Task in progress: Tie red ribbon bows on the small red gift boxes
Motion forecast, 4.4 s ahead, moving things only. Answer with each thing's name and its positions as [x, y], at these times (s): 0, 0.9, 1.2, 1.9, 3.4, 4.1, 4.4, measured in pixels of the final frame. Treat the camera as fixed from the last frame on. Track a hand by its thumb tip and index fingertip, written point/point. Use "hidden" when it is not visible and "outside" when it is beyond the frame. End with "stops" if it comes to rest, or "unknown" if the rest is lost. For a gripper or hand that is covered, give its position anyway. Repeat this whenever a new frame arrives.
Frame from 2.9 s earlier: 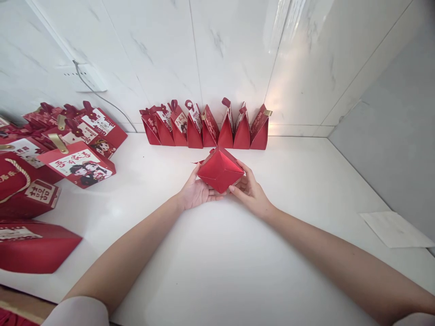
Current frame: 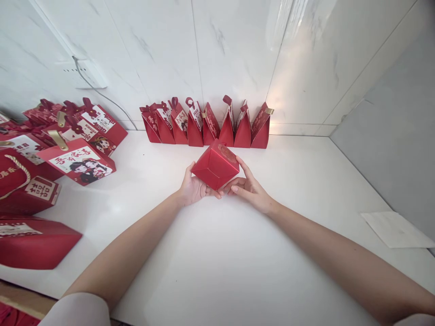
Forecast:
small red gift box with ribbon bow: [215, 166] [215, 166] [215, 164] [213, 170] [226, 175] [228, 194] [228, 194]
left hand: [194, 162]/[225, 175] [195, 162]/[224, 175] [196, 163]/[221, 175] [195, 164]/[217, 167] [191, 161]/[204, 175] [203, 162]/[209, 178] [220, 176]/[225, 166]
right hand: [233, 188]/[238, 158] [233, 189]/[238, 158] [233, 192]/[238, 158] [230, 201]/[230, 171] [249, 168]/[241, 163] [261, 162]/[249, 161] [259, 162]/[249, 164]

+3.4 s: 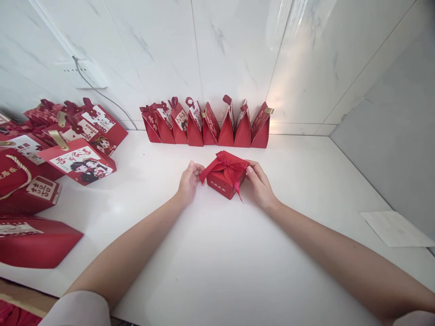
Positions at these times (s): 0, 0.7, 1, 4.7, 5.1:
small red gift box with ribbon bow: [226, 175] [227, 193] [227, 193] hidden hidden
left hand: [191, 161]/[204, 175] [203, 162]/[209, 177] [220, 176]/[225, 165] unknown
right hand: [249, 168]/[241, 162] [260, 161]/[249, 161] [259, 161]/[248, 163] [243, 180]/[241, 178] [241, 179]/[239, 177]

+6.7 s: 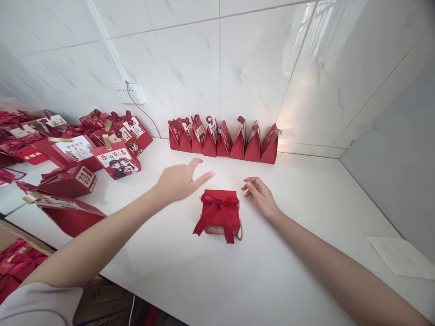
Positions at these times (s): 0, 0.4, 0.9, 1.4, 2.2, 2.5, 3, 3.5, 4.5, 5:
red gift box with bow and gold rope handles: [220, 213] [220, 213] [224, 211] [232, 213] [235, 215] [236, 215] [237, 215] [236, 214] stops
left hand: [213, 176]/[201, 164] [213, 204]/[212, 191] [213, 213]/[210, 205] [221, 208]/[209, 212] [238, 214]/[213, 198] [238, 219]/[214, 198] [224, 209]/[212, 214] [223, 206]/[208, 208] [231, 201]/[210, 203] [226, 222]/[212, 220]
right hand: [249, 182]/[246, 183] [251, 177]/[245, 184] [236, 201]/[236, 206] [241, 205]/[247, 213] [242, 203]/[249, 215] [245, 200]/[252, 212] [248, 204]/[256, 213] [249, 204]/[255, 212] [250, 200]/[258, 212] [248, 195]/[264, 206]

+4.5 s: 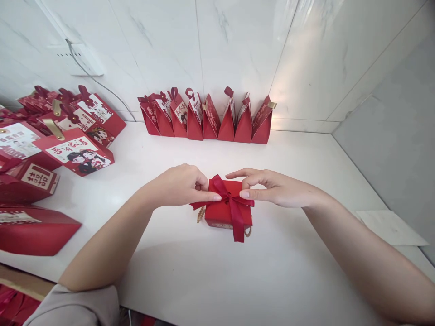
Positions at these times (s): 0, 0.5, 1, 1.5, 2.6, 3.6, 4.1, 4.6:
red gift box with bow and gold rope handles: [228, 205] [229, 208] [230, 206] [231, 206] [229, 206] [223, 193] [219, 199] [221, 199]
left hand: [219, 197]/[193, 200] [213, 223]/[197, 221] [213, 222]/[199, 219] [230, 184]/[227, 184] [229, 197]/[222, 196] [209, 187]/[206, 196] [210, 182]/[206, 190] [207, 187]/[198, 192]
right hand: [241, 195]/[251, 207] [239, 189]/[257, 198] [238, 179]/[248, 195] [240, 187]/[255, 200] [244, 175]/[238, 177] [237, 204]/[249, 220] [252, 208]/[267, 214] [249, 206]/[256, 204]

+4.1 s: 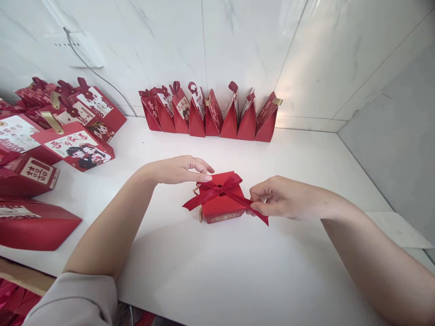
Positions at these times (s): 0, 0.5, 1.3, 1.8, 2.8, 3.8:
left hand: [213, 180]/[208, 188] [210, 185]/[200, 190] [209, 190]/[201, 198] [212, 186]/[203, 199] [208, 184]/[200, 195] [213, 181]/[204, 196]
right hand: [256, 208]/[271, 213] [253, 205]/[261, 203] [233, 216]/[246, 200] [256, 199]/[235, 192] [247, 194]/[266, 214] [260, 209]/[259, 213]

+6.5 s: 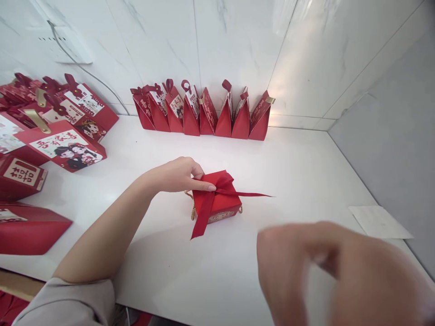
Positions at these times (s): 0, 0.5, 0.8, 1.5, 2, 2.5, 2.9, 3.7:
red gift box with bow and gold rope handles: [216, 197] [214, 196] [214, 196] [214, 196] [215, 182] [218, 171] [221, 164] [221, 164]
left hand: [213, 189]/[188, 183] [215, 190]/[188, 183] [214, 191]/[188, 185] [211, 186]/[201, 177] [211, 199]/[210, 146] [214, 191]/[218, 164] [211, 166]/[219, 159] [207, 167]/[213, 161]
right hand: [290, 293]/[260, 270] [239, 203]/[254, 217] [240, 216]/[257, 225] [244, 210]/[249, 212] [244, 184]/[229, 162] unknown

